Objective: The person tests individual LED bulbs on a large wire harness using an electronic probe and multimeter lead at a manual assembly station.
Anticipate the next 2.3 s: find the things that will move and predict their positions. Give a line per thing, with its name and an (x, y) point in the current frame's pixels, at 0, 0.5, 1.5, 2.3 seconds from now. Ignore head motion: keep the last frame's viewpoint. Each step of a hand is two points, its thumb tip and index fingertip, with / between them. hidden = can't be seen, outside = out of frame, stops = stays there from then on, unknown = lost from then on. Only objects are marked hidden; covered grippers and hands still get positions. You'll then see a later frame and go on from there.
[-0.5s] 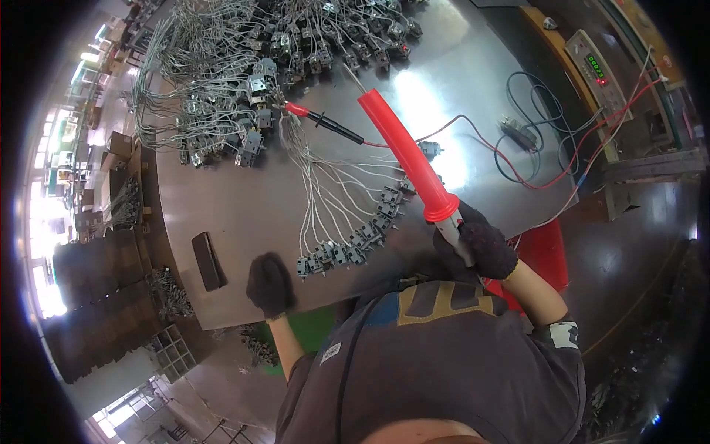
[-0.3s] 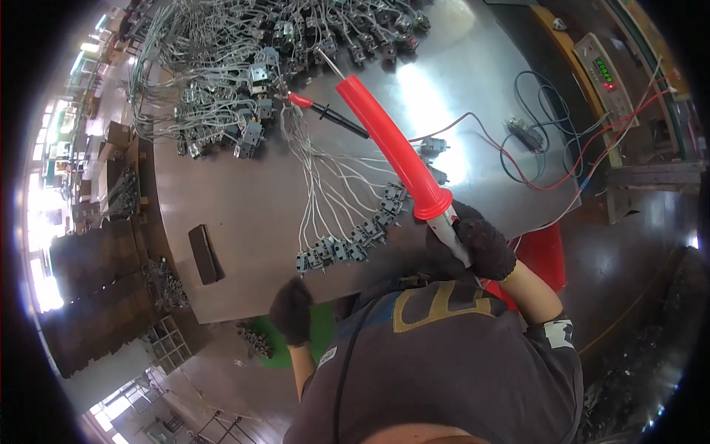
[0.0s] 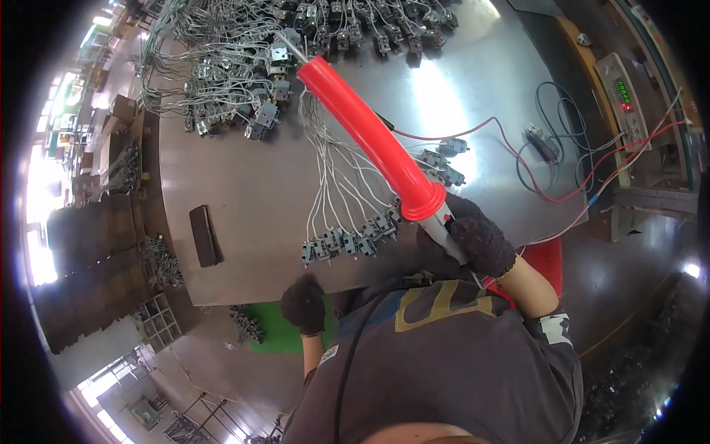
red high-voltage test probe: (383, 150) (372, 158) (355, 172) (355, 171)
right hand: (431, 237)/(411, 207) (433, 239)/(408, 200) (427, 250)/(403, 211) (431, 252)/(406, 203)

